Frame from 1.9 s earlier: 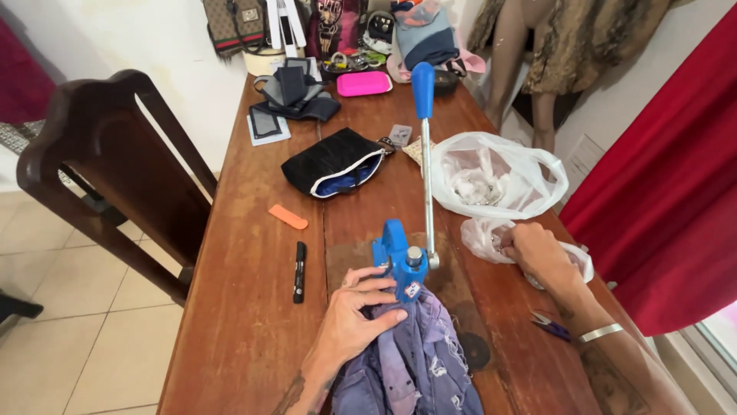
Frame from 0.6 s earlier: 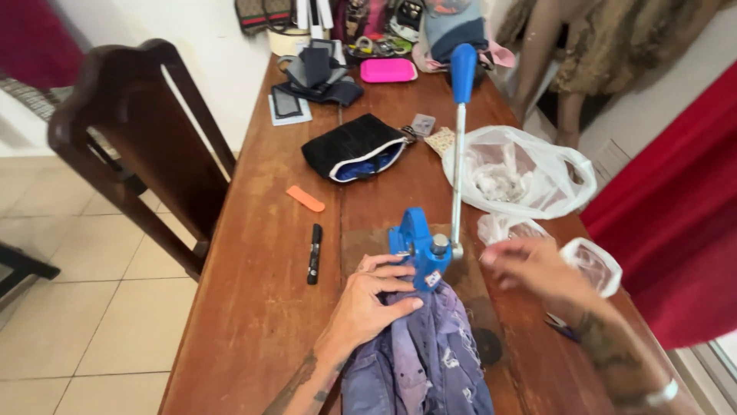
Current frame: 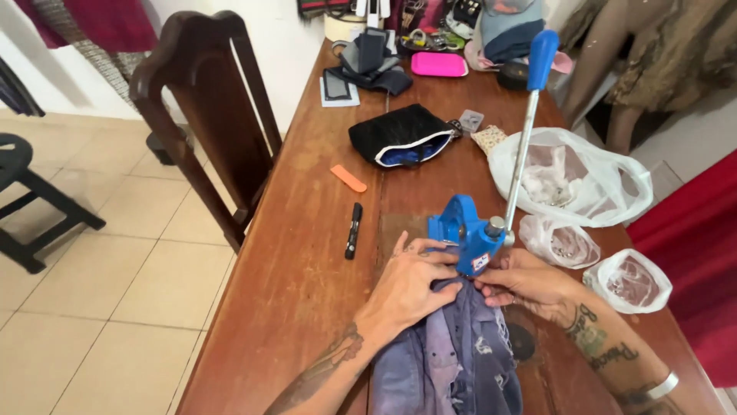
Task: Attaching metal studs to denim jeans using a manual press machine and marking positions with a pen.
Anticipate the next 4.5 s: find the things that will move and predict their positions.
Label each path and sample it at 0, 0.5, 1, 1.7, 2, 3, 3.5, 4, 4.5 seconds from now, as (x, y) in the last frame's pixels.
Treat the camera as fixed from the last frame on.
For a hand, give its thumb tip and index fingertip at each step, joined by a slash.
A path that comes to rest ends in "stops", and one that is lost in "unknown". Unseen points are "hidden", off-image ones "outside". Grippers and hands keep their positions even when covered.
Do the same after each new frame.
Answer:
purple denim jeans: (449, 355) (450, 363) (451, 358) (447, 347) (447, 344) (449, 339) (442, 343) (440, 338) (451, 340)
right hand: (471, 276)/(472, 276) (464, 274)/(472, 276) (461, 276)/(465, 273) (473, 271)/(472, 273) (495, 281)/(495, 263) unknown

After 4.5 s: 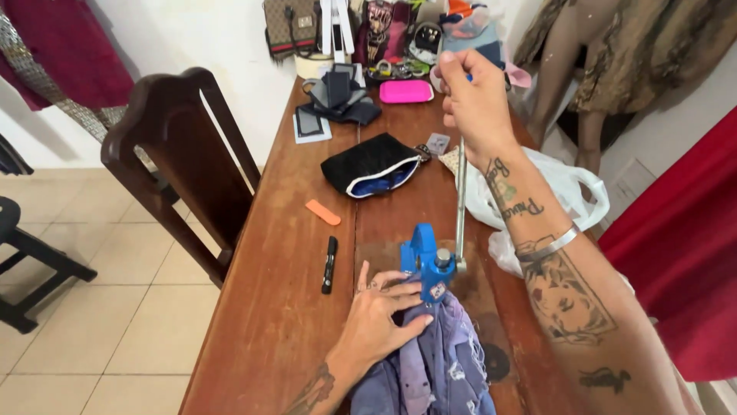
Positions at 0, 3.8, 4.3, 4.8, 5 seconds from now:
purple denim jeans: (428, 363) outside outside outside outside
small silver metal stud: hidden (456, 311) (423, 300) (431, 312) (431, 312)
left hand: (431, 319)/(426, 302) outside unknown
right hand: (448, 52)/(443, 72) (454, 321)/(456, 309) (420, 310)/(423, 290) outside outside/(487, 405)

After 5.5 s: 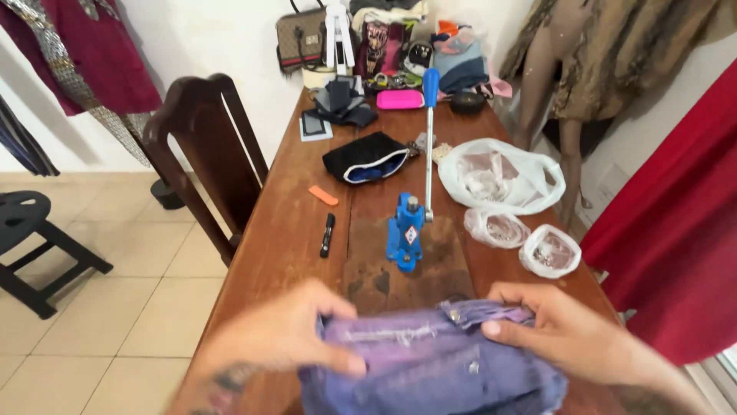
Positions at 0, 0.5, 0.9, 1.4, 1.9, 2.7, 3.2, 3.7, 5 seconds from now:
purple denim jeans: (432, 360) (404, 358) (395, 343) (406, 325) (409, 320) (430, 336) (426, 326) (424, 328) (419, 327)
left hand: (364, 375)/(358, 360) (380, 317)/(378, 318) (412, 323)/(390, 285) (406, 319)/(411, 315) (408, 306)/(401, 304) (409, 350)/(409, 344) (408, 339)/(398, 324) (403, 340)/(401, 329) (410, 335)/(401, 338)
right hand: (482, 329)/(487, 337) (437, 313)/(431, 318) (418, 301)/(409, 302) (419, 297)/(415, 299) (426, 289)/(424, 279) (558, 266)/(557, 268) (548, 263)/(550, 267) (563, 248)/(563, 247) (432, 311)/(417, 315)

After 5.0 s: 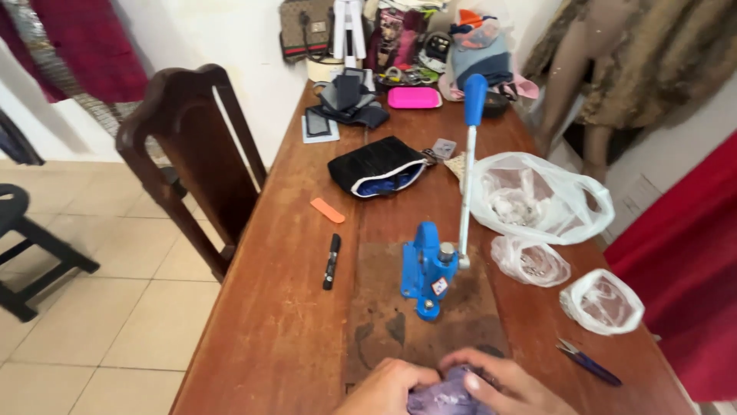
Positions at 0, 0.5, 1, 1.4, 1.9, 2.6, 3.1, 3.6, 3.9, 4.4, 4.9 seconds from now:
purple denim jeans: (447, 394) (448, 380) (441, 358) (437, 359) (436, 357) (433, 357) (428, 353) (432, 356) (428, 352) (427, 347) (420, 347)
left hand: (437, 407)/(425, 409) (434, 361)/(425, 355) (421, 316)/(419, 319) (413, 306)/(411, 315) (408, 292)/(408, 299) (416, 292)/(406, 283) (415, 301)/(396, 285) (409, 296)/(395, 287) (407, 297)/(394, 289) (407, 292)/(391, 283) (401, 275)/(385, 271)
right hand: (464, 376)/(441, 371) (462, 336)/(459, 348) (452, 309)/(446, 309) (446, 302)/(448, 312) (445, 293)/(440, 292) (445, 306)/(439, 302) (435, 302)/(431, 304) (433, 302)/(441, 310) (432, 304)/(437, 313) (435, 299)/(436, 308) (437, 310)/(427, 289)

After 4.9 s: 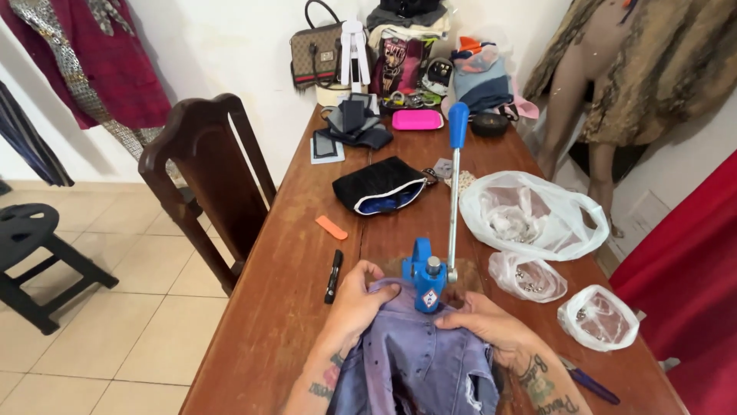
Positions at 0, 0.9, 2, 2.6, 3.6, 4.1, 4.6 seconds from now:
purple denim jeans: (415, 357) (416, 357) (417, 364) (432, 362) stops
left hand: (397, 287)/(381, 283) (408, 307)/(388, 289) (413, 310)/(393, 291) (403, 308)/(400, 303) (424, 321)/(424, 325) (429, 335)/(420, 303) (424, 325)/(420, 317)
right hand: (431, 321)/(424, 301) (432, 309)/(435, 290) (429, 310)/(434, 287) (426, 315)/(431, 289) (433, 329)/(428, 316) (432, 319)/(433, 319) (437, 328)/(426, 313)

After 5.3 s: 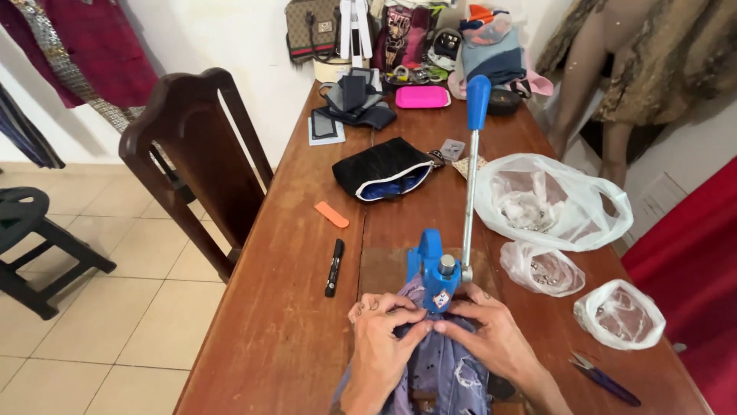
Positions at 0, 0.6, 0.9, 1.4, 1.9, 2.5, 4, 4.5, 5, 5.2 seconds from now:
left hand: (432, 321)/(427, 316) (432, 326)/(425, 316) (434, 319)/(425, 298) (434, 321)/(431, 313) stops
right hand: (436, 325)/(433, 315) (437, 328)/(433, 311) (438, 327)/(429, 309) (442, 330)/(443, 307) (562, 289)/(562, 275) (547, 271)/(548, 270) (473, 302)/(472, 289) (446, 306)/(438, 297) stops

